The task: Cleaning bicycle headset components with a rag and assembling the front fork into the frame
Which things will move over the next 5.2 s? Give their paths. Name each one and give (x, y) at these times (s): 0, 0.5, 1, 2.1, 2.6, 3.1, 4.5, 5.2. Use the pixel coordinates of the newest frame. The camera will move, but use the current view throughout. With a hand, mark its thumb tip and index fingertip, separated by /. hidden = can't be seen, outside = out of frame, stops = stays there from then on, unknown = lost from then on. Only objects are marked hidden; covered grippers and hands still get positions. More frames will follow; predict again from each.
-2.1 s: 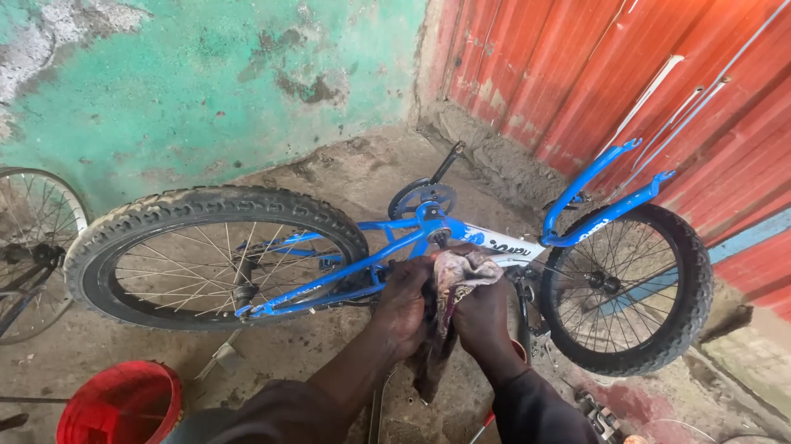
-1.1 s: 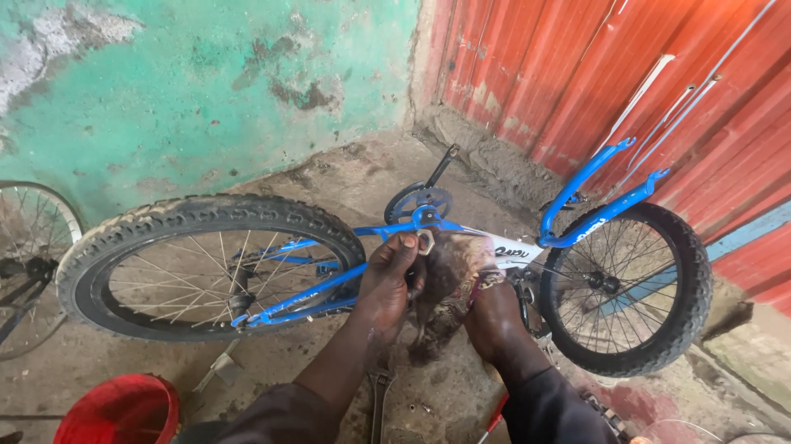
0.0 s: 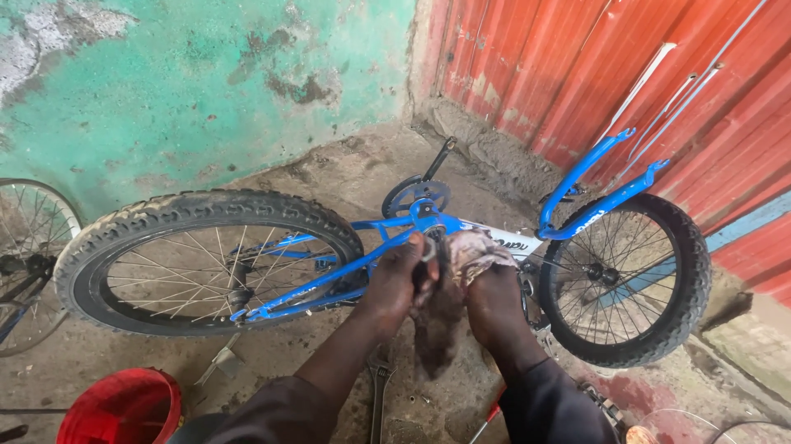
stained rag: (455, 277) (423, 296) (433, 291) (568, 234) (551, 244) (583, 299) (468, 269) (468, 279)
metal hex nut: (428, 248) (400, 233) hidden hidden hidden hidden hidden hidden
left hand: (411, 225)/(436, 276) (378, 226)/(426, 215) (384, 225)/(404, 232) (399, 271)/(406, 283) (403, 331)/(401, 324) (415, 330)/(417, 318) (452, 253)/(456, 246) (448, 257)/(452, 248)
right hand: (432, 263)/(432, 257) (400, 296)/(404, 276) (432, 275)/(434, 263) (591, 221)/(590, 201) (588, 253)/(567, 251) (619, 300)/(621, 297) (468, 271)/(469, 259) (477, 284)/(484, 252)

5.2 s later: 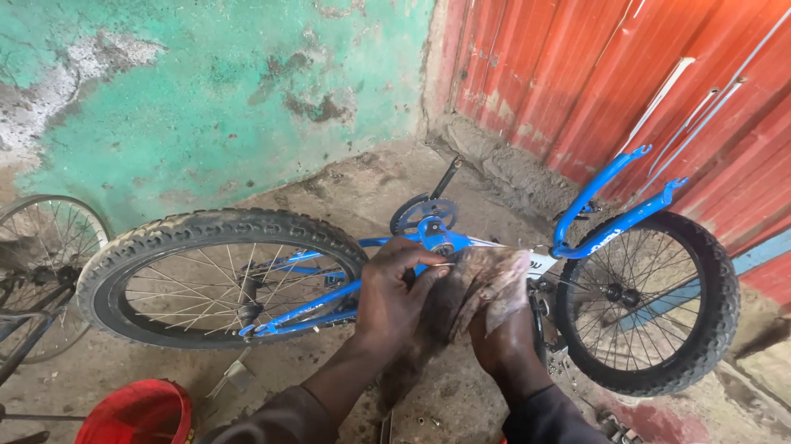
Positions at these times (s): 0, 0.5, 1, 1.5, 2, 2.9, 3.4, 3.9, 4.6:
stained rag: (470, 296) (465, 294) (468, 297) (465, 282) (465, 279) (468, 274) (456, 293) (457, 291) (584, 385)
left hand: (442, 274)/(445, 264) (448, 272)/(454, 272) (458, 260)/(453, 251) (448, 258)/(454, 245) (429, 246)/(442, 257) (440, 252)/(447, 272) (425, 241)/(442, 253) (445, 260)/(449, 249) (414, 271)/(430, 262)
right hand: (480, 301)/(486, 267) (447, 280)/(446, 257) (458, 265)/(461, 267) (451, 265)/(458, 265) (453, 257)/(453, 257) (460, 259)/(461, 256) (453, 267)/(444, 265) (461, 277)/(447, 269) (659, 388)/(660, 385)

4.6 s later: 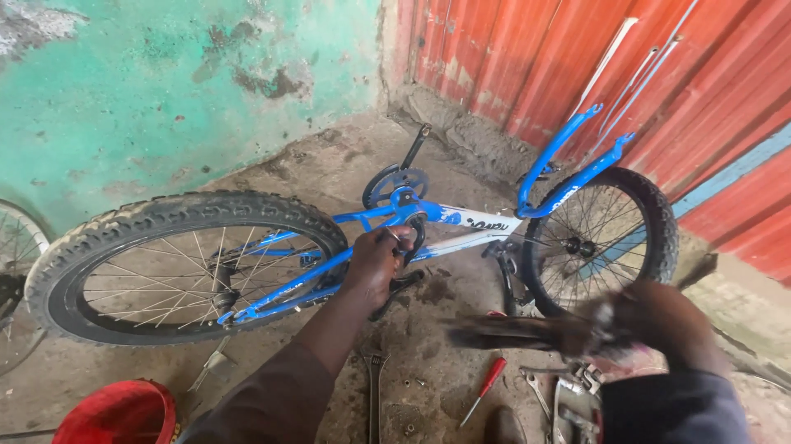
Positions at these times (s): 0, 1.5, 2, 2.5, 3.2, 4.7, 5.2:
metal hex nut: hidden hidden hidden hidden hidden (388, 233) (408, 226)
round metal bearing cone: hidden (426, 245) (409, 288) (412, 271) (430, 231) stops
left hand: (394, 240)/(409, 230) (416, 238)/(422, 248) (396, 215)/(409, 222) (400, 212)/(409, 220) (405, 215)/(414, 220) (359, 186)/(400, 193) (375, 188)/(414, 193)
right hand: (621, 327)/(621, 325) (418, 259)/(427, 233) (406, 291)/(416, 282) (407, 271)/(420, 261) (421, 231)/(444, 221) (425, 218)/(428, 217) (421, 226)/(411, 231)

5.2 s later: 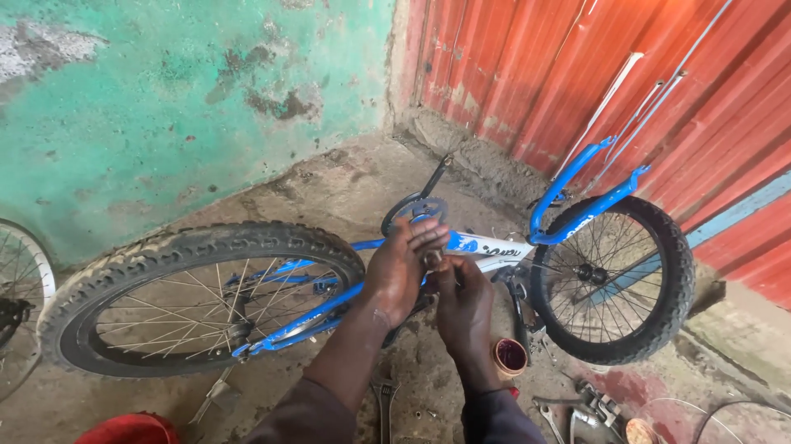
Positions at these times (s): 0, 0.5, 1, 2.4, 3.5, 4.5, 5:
round metal bearing cone: (450, 262) (448, 266) hidden (443, 259) (437, 248) stops
left hand: (398, 219)/(437, 224) (447, 270)/(449, 255) (424, 253)/(432, 250) (426, 274)/(427, 274) (420, 374)/(414, 373) (419, 330)/(416, 337) (428, 348)/(415, 347)
right hand: (446, 260)/(434, 264) (456, 261)/(459, 245) (419, 335)/(408, 319) (439, 267)/(453, 261) (432, 256)/(448, 251) (461, 242)/(452, 249) (458, 246)/(442, 259)

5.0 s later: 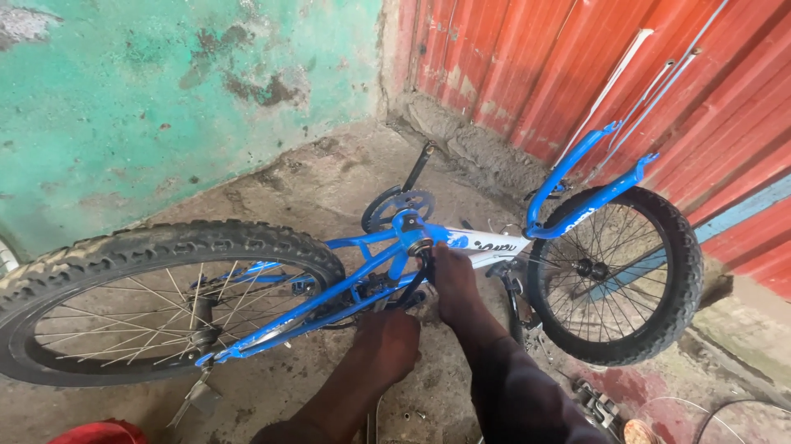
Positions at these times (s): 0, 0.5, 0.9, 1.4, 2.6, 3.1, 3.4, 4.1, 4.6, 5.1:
left hand: (413, 354)/(398, 353) (390, 305)/(378, 283) (386, 308)/(366, 276) (393, 310)/(370, 284) (353, 264)/(354, 279) (355, 277)/(352, 284) (370, 287)/(353, 284) (371, 273)/(345, 274) (394, 297)/(388, 280) (399, 311)/(400, 290)
right hand: (446, 243)/(429, 257) (453, 225)/(433, 236) (449, 222)/(433, 235) (427, 233)/(429, 240) (396, 301)/(398, 299) (400, 301)/(402, 297) (430, 246)/(413, 264) (417, 243)/(416, 256) (411, 246)/(408, 259) (409, 251)/(421, 257)

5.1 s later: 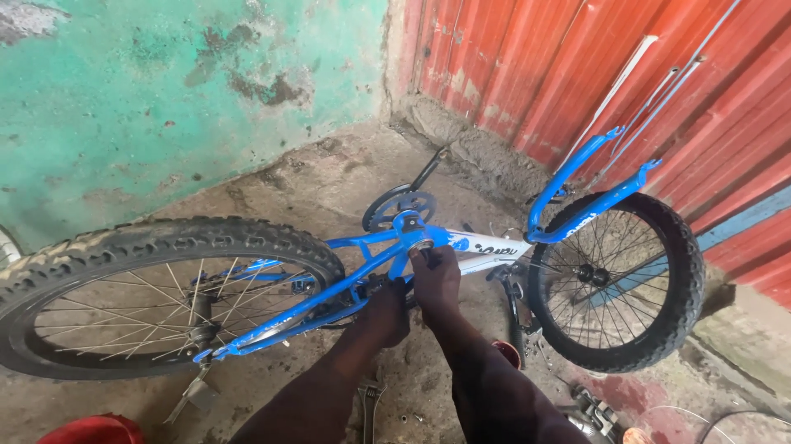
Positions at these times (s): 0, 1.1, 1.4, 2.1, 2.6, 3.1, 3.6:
left hand: (401, 310)/(402, 289) (371, 199)/(375, 198) (333, 175)/(338, 170) (360, 197)/(358, 198) (380, 212)/(383, 250) (372, 208)/(379, 216) (382, 213)/(383, 223)
right hand: (413, 250)/(424, 257) (512, 228)/(490, 240) (372, 399)/(389, 391) (406, 352)/(409, 331) (416, 305)/(439, 259) (496, 225)/(493, 213) (479, 220)/(474, 211)

